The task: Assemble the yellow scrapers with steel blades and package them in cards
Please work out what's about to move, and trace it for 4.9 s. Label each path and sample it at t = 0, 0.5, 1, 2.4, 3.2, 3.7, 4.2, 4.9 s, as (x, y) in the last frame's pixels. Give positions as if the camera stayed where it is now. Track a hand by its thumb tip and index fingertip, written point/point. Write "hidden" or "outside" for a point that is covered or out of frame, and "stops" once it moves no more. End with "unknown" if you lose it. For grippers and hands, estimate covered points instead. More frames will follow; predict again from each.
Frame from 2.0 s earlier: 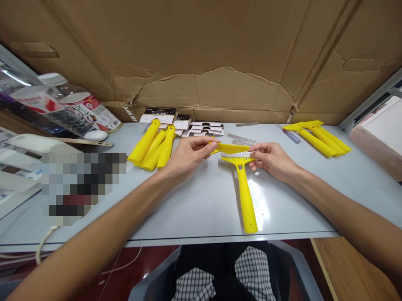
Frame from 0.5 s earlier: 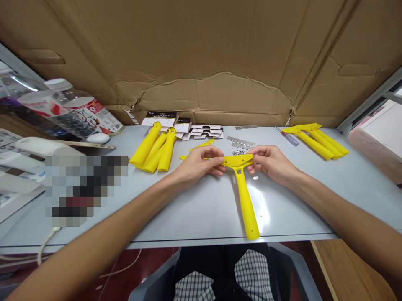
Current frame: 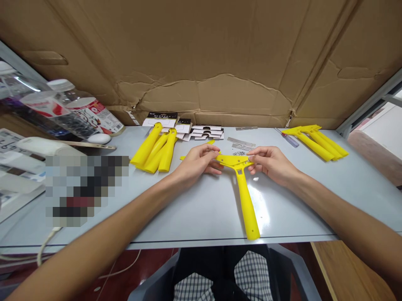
left hand: (222, 152)/(220, 152) (225, 153)/(222, 153) (226, 158)/(216, 152) (228, 161)/(220, 153) (222, 157)/(219, 152) (221, 156)/(217, 150) (223, 158)/(218, 151) (228, 160)/(221, 153)

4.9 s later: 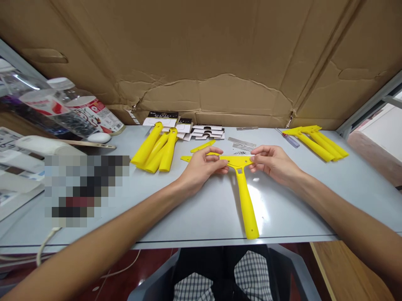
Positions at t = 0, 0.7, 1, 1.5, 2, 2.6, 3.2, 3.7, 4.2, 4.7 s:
yellow scraper handle: (246, 197) (246, 204) (244, 203) (243, 200) (242, 194) (236, 183) (249, 174) (254, 175) (253, 179) (253, 183)
yellow blade cover plate: (237, 161) (238, 167) (239, 167) (239, 164) (240, 160) (243, 153) (250, 147) (253, 147) (250, 150) (249, 154)
left hand: (229, 160)/(222, 153) (231, 166)/(227, 159) (229, 164)/(223, 156) (230, 161)/(225, 161) (226, 156)/(223, 150) (239, 171)/(232, 149) (225, 150)/(229, 148) (233, 155)/(237, 157) (229, 158)/(231, 163) (228, 160)/(229, 166)
right hand: (249, 160)/(252, 154) (242, 166)/(249, 161) (244, 161)/(248, 161) (245, 162)/(248, 160) (248, 159)/(250, 156) (251, 154)/(253, 153) (259, 146)/(262, 145) (260, 146)/(264, 145) (257, 148)/(261, 148) (255, 151)/(259, 150)

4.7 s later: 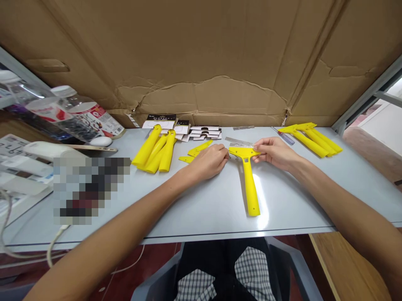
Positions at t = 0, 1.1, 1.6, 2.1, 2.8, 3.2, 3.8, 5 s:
yellow scraper handle: (249, 180) (247, 186) (247, 187) (247, 187) (247, 188) (244, 188) (243, 185) (225, 176)
left hand: (224, 159)/(226, 164) (230, 155)/(232, 149) (231, 156)/(232, 153) (233, 155)/(230, 150) (232, 156)/(229, 150) (230, 157)/(227, 148) (230, 153)/(227, 146) (236, 165)/(236, 151)

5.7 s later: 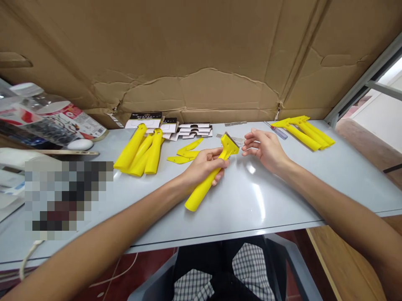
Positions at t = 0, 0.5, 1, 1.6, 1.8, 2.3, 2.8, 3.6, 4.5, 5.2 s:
yellow scraper handle: (210, 176) (205, 173) (205, 176) (199, 181) (199, 181) (202, 182) (204, 186) (204, 192) (201, 191) (198, 183)
yellow blade cover plate: (229, 145) (224, 142) (221, 144) (215, 147) (215, 147) (218, 149) (220, 151) (217, 155) (216, 154) (210, 147)
small metal screw: hidden hidden hidden hidden (238, 146) (230, 155) (230, 156) hidden (226, 157) (219, 148)
left hand: (234, 164)/(229, 161) (224, 159)/(216, 158) (224, 161)/(216, 163) (216, 166)/(213, 169) (218, 167)/(213, 169) (223, 171)/(216, 170) (226, 171)/(219, 170) (223, 171)/(218, 176) (219, 170)/(213, 176) (214, 162)/(208, 168)
right hand: (246, 128)/(247, 139) (247, 149)/(240, 149) (237, 156)/(235, 160) (237, 152)/(235, 156) (238, 146)/(237, 150) (232, 154)/(231, 157) (231, 156)/(232, 159) (226, 158)/(234, 154) (257, 136)/(255, 137) (276, 132)/(274, 125)

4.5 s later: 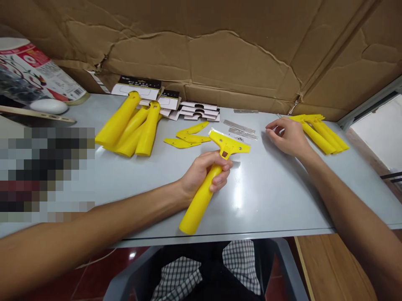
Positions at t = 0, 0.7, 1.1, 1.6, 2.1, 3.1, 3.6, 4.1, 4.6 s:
yellow scraper handle: (207, 186) (204, 175) (205, 176) (205, 176) (205, 177) (206, 177) stops
yellow blade cover plate: (229, 144) (222, 134) (223, 135) stops
small metal screw: (241, 149) (234, 138) (234, 140) stops
clear screwdriver with red collar: hidden (288, 125) (277, 130) (268, 135) (267, 143) (263, 133) (260, 126) (262, 129) (263, 131)
left hand: (230, 163)/(223, 169) (225, 153)/(217, 160) (227, 155)/(219, 161) (228, 156)/(220, 161) stops
right hand: (270, 130)/(267, 130) (288, 129)/(286, 120) (281, 134)/(270, 126) (264, 139)/(256, 136) (261, 148)/(254, 146) unknown

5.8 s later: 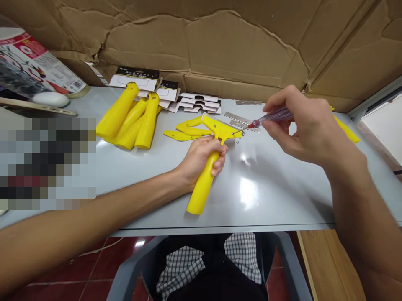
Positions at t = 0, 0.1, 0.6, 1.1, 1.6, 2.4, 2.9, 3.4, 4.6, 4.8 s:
right hand: (265, 124)/(259, 117) (263, 122)/(263, 120) (263, 125)/(263, 120) (266, 126)/(268, 125) (265, 126)/(269, 124) (262, 127)/(265, 125) (263, 129)/(268, 126) (265, 126)/(269, 127) (267, 120)/(268, 118) (271, 123)/(270, 125)

